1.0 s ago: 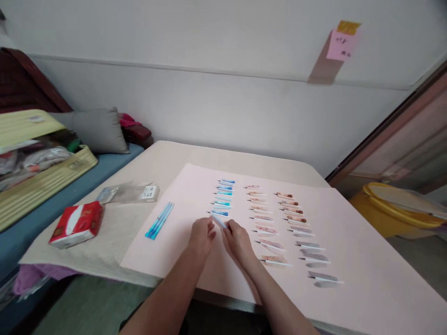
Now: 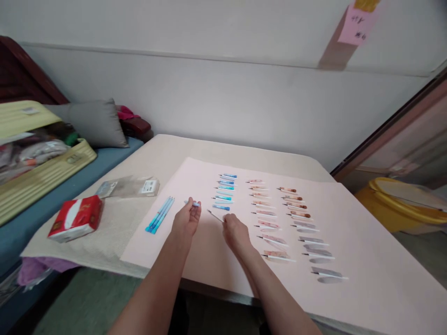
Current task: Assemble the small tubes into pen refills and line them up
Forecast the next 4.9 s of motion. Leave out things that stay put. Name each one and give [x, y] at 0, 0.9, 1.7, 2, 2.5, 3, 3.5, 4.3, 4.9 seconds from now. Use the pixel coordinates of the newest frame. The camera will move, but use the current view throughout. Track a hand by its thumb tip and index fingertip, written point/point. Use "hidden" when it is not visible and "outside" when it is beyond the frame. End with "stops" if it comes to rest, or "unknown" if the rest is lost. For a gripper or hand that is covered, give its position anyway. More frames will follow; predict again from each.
pale blue pen front barrel: [192, 204] [194, 205] [212, 210] [209, 210] [210, 211] [198, 205] [190, 203] [198, 204] [200, 204]
blue patterned pen rear barrel: [222, 207] [222, 207] [222, 207] [222, 207] [222, 207] [219, 206] [217, 214] stops
left hand: [193, 198]/[192, 200] [195, 199]/[195, 201] [215, 206]/[217, 209] [211, 205]/[213, 208] [210, 205]/[210, 208] [197, 201]/[198, 203] [192, 200]/[193, 201] [201, 200]/[202, 203] [203, 200]/[204, 203]
right hand: [227, 222]/[225, 222] [230, 220]/[225, 224] [225, 220]/[219, 219] [223, 220]/[221, 221] [224, 215]/[226, 218] [225, 216]/[222, 209] [222, 219]/[218, 217] stops

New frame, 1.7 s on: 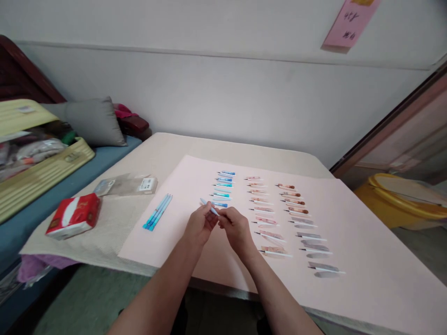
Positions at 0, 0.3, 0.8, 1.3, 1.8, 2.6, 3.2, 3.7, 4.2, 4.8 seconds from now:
pale blue pen front barrel: [209, 207] [206, 207] [207, 207] [195, 202] [187, 200] [195, 201] [196, 201] [197, 198] stops
blue patterned pen rear barrel: [221, 205] [221, 205] [221, 205] [217, 204] [214, 211] [213, 210] [213, 212] [214, 212] [211, 220] [209, 214]
left hand: [212, 203]/[213, 206] [208, 201]/[210, 205] [207, 202]/[207, 204] [194, 198]/[195, 200] [189, 197]/[190, 198] [198, 197]/[199, 200] [199, 197]/[201, 200] [200, 197]/[203, 198] [205, 197]/[207, 198] [205, 198]/[202, 195]
right hand: [221, 216]/[215, 215] [220, 216]/[218, 217] [220, 211]/[222, 215] [222, 213]/[220, 206] [219, 215]/[215, 214] [221, 214]/[215, 216] [221, 214]/[215, 217] [216, 216]/[215, 217] [211, 218]/[209, 223] [212, 220]/[209, 225]

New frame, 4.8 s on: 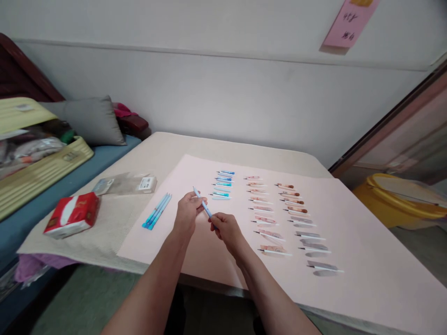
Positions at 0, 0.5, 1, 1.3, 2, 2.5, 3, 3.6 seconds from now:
pale blue pen front barrel: [199, 196] [199, 197] [201, 197] [201, 195] [198, 195] [176, 202] [168, 206] [168, 206]
blue patterned pen rear barrel: [208, 213] [209, 212] [211, 218] [212, 217] [205, 217] [181, 220] [158, 223] [158, 223]
left hand: [204, 197]/[202, 193] [205, 196]/[201, 193] [206, 195]/[200, 188] [205, 195]/[200, 188] [205, 197]/[203, 194] [174, 205]/[176, 203] [196, 216]/[193, 210] [192, 214]/[187, 208]
right hand: [211, 218]/[208, 224] [212, 218]/[210, 225] [212, 216]/[210, 223] [213, 218]/[210, 222] [210, 219]/[209, 219] [215, 220]/[212, 218] stops

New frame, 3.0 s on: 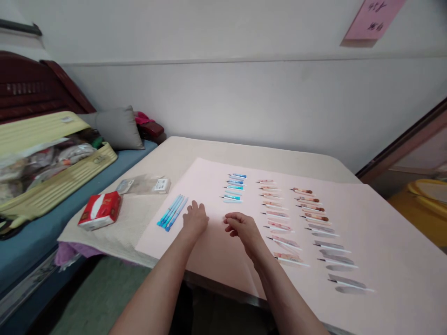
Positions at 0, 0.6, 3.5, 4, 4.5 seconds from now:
left hand: [207, 218]/[205, 211] [203, 215]/[199, 209] [188, 237]/[166, 230] [207, 236]/[200, 227] [237, 207]/[239, 199]

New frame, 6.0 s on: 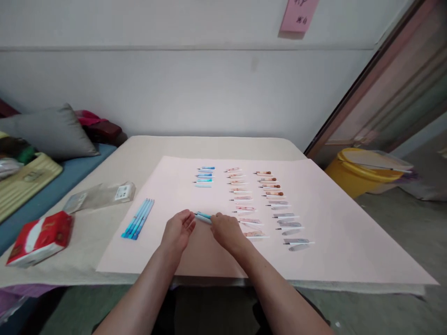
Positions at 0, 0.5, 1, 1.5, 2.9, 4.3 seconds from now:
pale turquoise pen front barrel: [203, 220] [200, 220] [191, 217] [171, 206] [174, 205] [189, 211]
thin pen refill: [200, 216] [197, 217] [197, 217] [198, 220] [183, 216] [195, 220]
left hand: [190, 212]/[188, 210] [194, 221]/[194, 223] [192, 215]/[189, 213] [169, 204]/[168, 202] [170, 202]/[169, 199] [190, 209]/[189, 211]
right hand: [214, 224]/[213, 223] [209, 225]/[208, 224] [205, 220]/[209, 223] [211, 227]/[209, 227] [198, 223]/[197, 229] [195, 222]/[196, 224]

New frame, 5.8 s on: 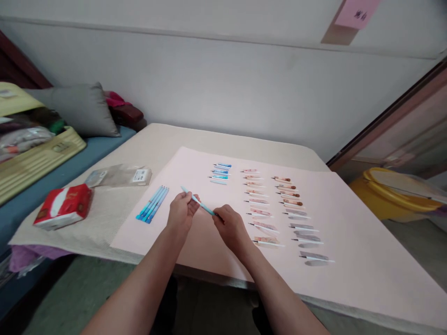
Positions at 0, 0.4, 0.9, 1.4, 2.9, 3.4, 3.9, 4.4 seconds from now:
pale turquoise pen front barrel: [191, 195] [195, 195] [197, 192] [196, 193] [199, 194] [197, 193] [200, 194] [201, 192]
left hand: [192, 193]/[190, 194] [200, 194]/[200, 195] [200, 192]/[202, 191] [201, 192]/[200, 191] [204, 192]/[200, 190] [204, 192]/[198, 186] [203, 192]/[197, 183] [207, 195]/[206, 194]

